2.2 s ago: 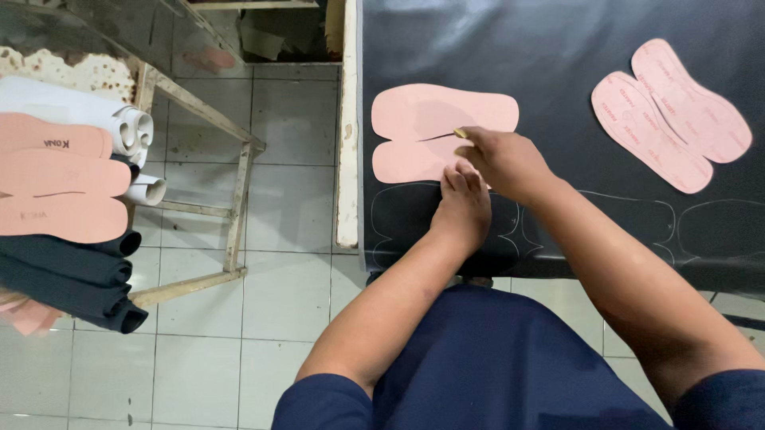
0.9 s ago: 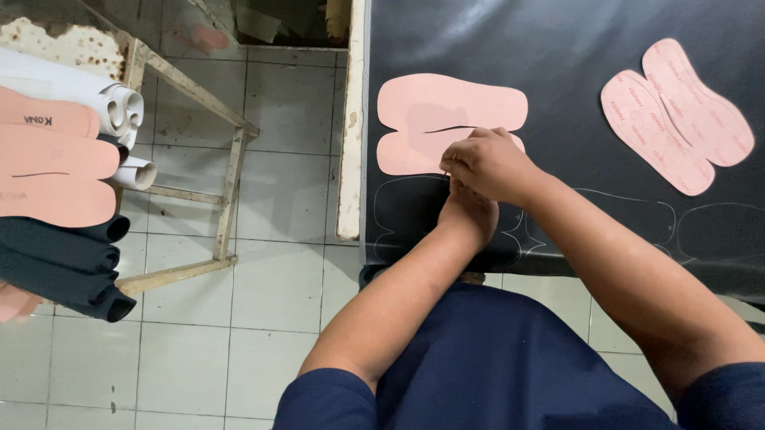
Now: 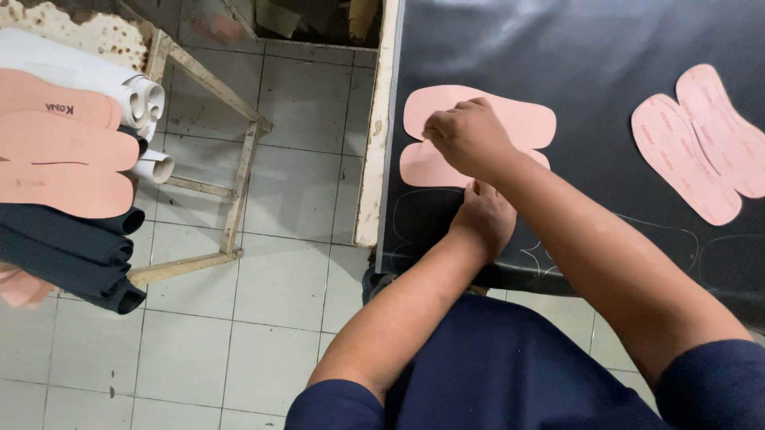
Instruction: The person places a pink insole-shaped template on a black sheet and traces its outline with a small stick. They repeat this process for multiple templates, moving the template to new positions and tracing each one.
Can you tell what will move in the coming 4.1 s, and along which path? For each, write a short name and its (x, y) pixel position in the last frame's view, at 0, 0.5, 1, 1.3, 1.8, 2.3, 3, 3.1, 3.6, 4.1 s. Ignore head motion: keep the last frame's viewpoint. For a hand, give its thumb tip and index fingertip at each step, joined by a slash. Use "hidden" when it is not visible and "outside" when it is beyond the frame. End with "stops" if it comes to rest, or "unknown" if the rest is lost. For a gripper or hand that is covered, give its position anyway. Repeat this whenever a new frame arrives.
small yellow tracing stick: (424, 134) (445, 77) (412, 89) (435, 80) (565, 114) (543, 151) (478, 192) (457, 187) (477, 147) (521, 144)
left hand: (504, 217)/(504, 191) (506, 225)/(510, 182) (505, 230)/(505, 182) (505, 228)/(505, 182) (501, 230)/(506, 183) (496, 199)/(501, 196) (503, 144)/(489, 177) (491, 148)/(491, 169) (466, 202)/(482, 191) (463, 204)/(488, 187)
right hand: (426, 132)/(428, 133) (439, 76)/(443, 75) (412, 84)/(415, 81) (434, 70)/(440, 73) (566, 110)/(566, 107) (542, 151)/(544, 145) (477, 194)/(482, 191) (453, 194)/(456, 189) (482, 148)/(482, 148) (516, 138)/(518, 143)

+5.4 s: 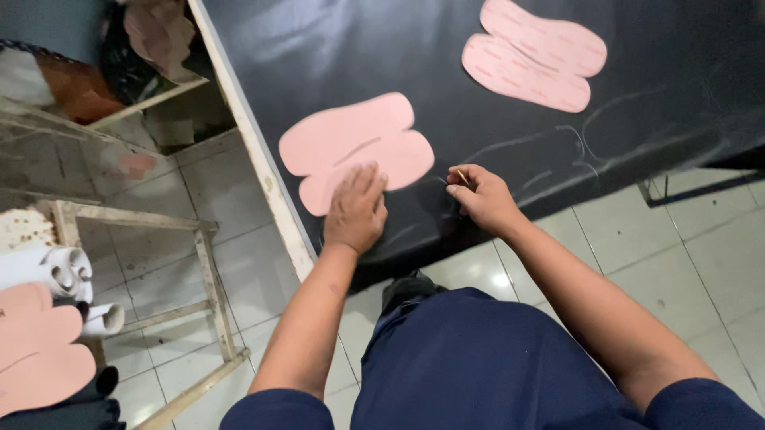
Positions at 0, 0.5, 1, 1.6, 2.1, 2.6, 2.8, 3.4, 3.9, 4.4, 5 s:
plain pink insole template: (356, 152) (361, 156) (361, 165) (323, 66) (324, 72) (323, 72) (323, 73) (326, 74) stops
small yellow tracing stick: (463, 178) (438, 162) (442, 167) (410, 57) (410, 61) (405, 62) (405, 63) (366, 41) (323, 104) (268, 121) (246, 75)
left hand: (381, 201)/(383, 177) (384, 203)/(386, 177) (380, 202)/(378, 176) (287, 142)/(269, 126) (288, 143)/(274, 130) (285, 141)/(271, 129) (285, 142)/(271, 129) (389, 127)/(361, 99) (395, 125)/(377, 98) (389, 121)/(377, 92) (396, 126)/(377, 100)
right hand: (452, 187)/(451, 172) (422, 173)/(423, 172) (429, 183)/(429, 180) (393, 68)/(399, 64) (391, 73)/(398, 68) (389, 73)/(401, 71) (390, 76)/(404, 74) (352, 50)/(364, 52) (319, 104)/(326, 100) (268, 125)/(273, 125) (245, 75)/(255, 73)

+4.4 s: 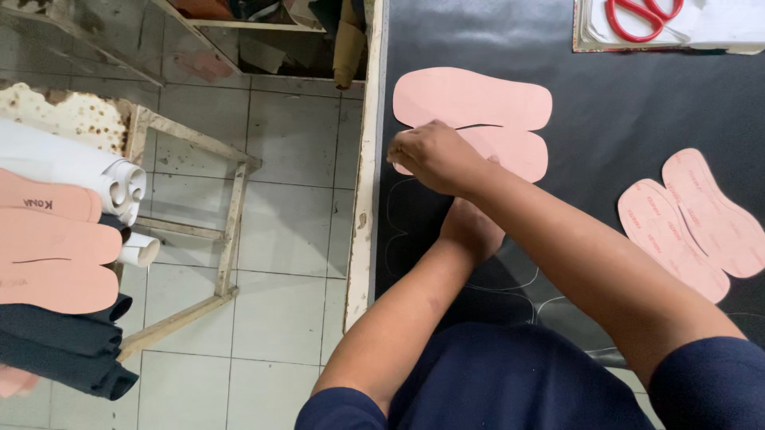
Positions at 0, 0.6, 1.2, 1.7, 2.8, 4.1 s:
small yellow tracing stick: (392, 153) (393, 93) (451, 61) (562, 101) (463, 173) (551, 140)
left hand: (505, 206)/(510, 172) (510, 214)/(506, 180) (509, 216)/(504, 173) (505, 216)/(505, 173) (475, 121)/(485, 155) (485, 177)/(491, 168)
right hand: (390, 159)/(394, 157) (393, 94)/(403, 94) (448, 59)/(451, 58) (564, 99)/(568, 96) (472, 180)/(467, 172) (564, 121)/(556, 125)

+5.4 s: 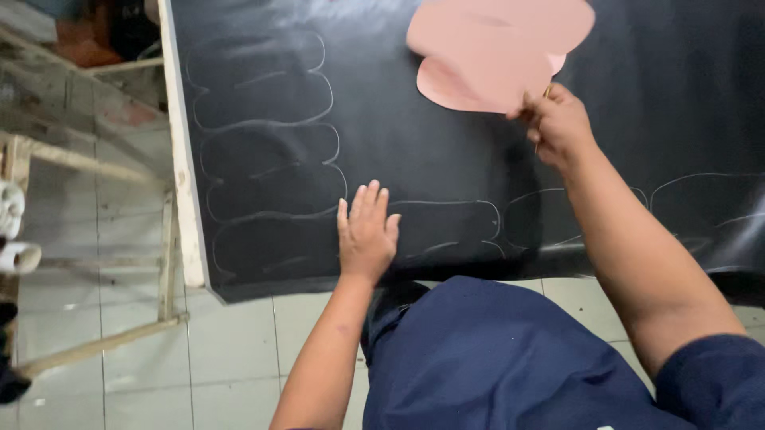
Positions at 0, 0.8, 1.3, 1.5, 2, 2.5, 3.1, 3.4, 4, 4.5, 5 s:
plain pink insole template: (496, 36) (419, 152) (418, 154) (417, 153) (418, 153) (417, 153) (419, 154) stops
pink insole template with red print: (555, 62) (555, 62) (555, 62) (555, 62) (555, 62) (555, 62) (555, 62) (493, 18) stops
small yellow tracing stick: (547, 92) (508, 167) (507, 169) (507, 168) (504, 169) (502, 169) (498, 133) (503, 87) (385, 197) (351, 173) (340, 128)
left hand: (395, 217)/(382, 193) (367, 205)/(351, 183) (364, 206)/(351, 185) (364, 208)/(352, 187) (365, 206)/(351, 187) (364, 207)/(351, 186) (412, 208)/(424, 181) (416, 211)/(423, 181) (452, 209)/(449, 186) (451, 215)/(452, 197) (439, 210)/(437, 185)
right hand: (528, 94)/(525, 96) (480, 174)/(494, 169) (480, 175)/(493, 169) (480, 175)/(492, 170) (478, 176)/(492, 174) (478, 176)/(494, 174) (490, 143)/(499, 132) (489, 93)/(499, 74) (387, 199)/(390, 198) (354, 176)/(355, 179) (336, 134)/(343, 132)

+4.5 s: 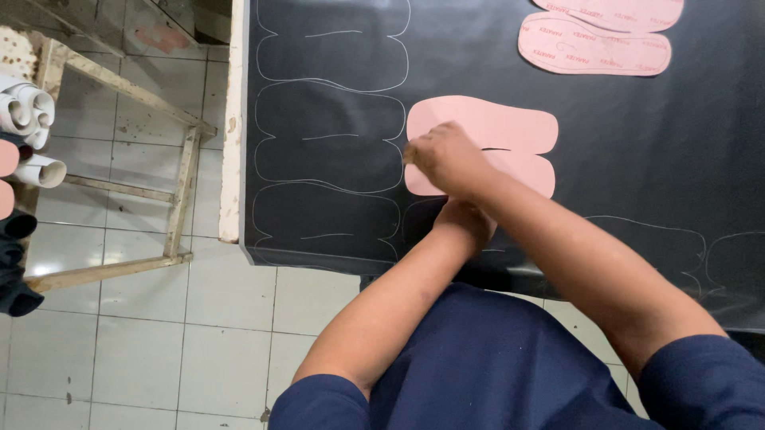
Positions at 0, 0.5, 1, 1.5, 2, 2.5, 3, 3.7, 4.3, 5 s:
small yellow tracing stick: (408, 155) (406, 105) (535, 104) (537, 149) (557, 196) (474, 197) (509, 158) (468, 152) (550, 169) (550, 139)
left hand: (493, 218)/(496, 199) (484, 211)/(486, 184) (478, 206)/(488, 178) (470, 209)/(487, 178) (469, 201)/(489, 180) (467, 146)/(470, 164) (467, 179)/(472, 173) (459, 199)/(474, 177) (456, 196)/(470, 176) (470, 200)/(476, 173)
right hand: (410, 159)/(409, 162) (401, 110)/(408, 110) (535, 103)/(537, 103) (534, 152)/(535, 151) (556, 197)/(556, 193) (477, 204)/(474, 196) (503, 163)/(501, 161) (470, 153)/(470, 151) (544, 168)/(538, 167) (546, 142)/(543, 134)

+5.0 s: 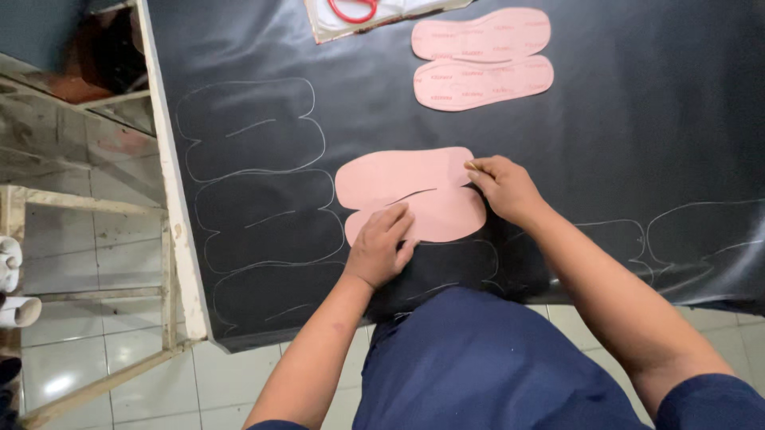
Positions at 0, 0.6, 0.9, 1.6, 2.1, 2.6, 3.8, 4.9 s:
plain pink insole template: (410, 197) (414, 188) (413, 185) (409, 144) (439, 62) (398, 107) stops
pink insole template with red print: (482, 60) (482, 60) (486, 64) outside stops
small yellow tracing stick: (473, 166) hidden hidden (504, 124) (529, 89) (489, 114) (483, 117) (362, 133)
left hand: (414, 242)/(413, 216) (413, 230)/(412, 204) (413, 228)/(413, 201) (413, 191)/(401, 154) (345, 155)/(327, 133) (345, 164)/(333, 149) (342, 164)/(330, 149) (445, 174)/(428, 140)
right hand: (470, 171)/(467, 163) (493, 82)/(494, 81) (513, 94)/(558, 66) (492, 138)/(499, 146) (499, 100)/(503, 102) (466, 121)/(467, 123) (460, 125)/(468, 126) (358, 133)/(360, 129)

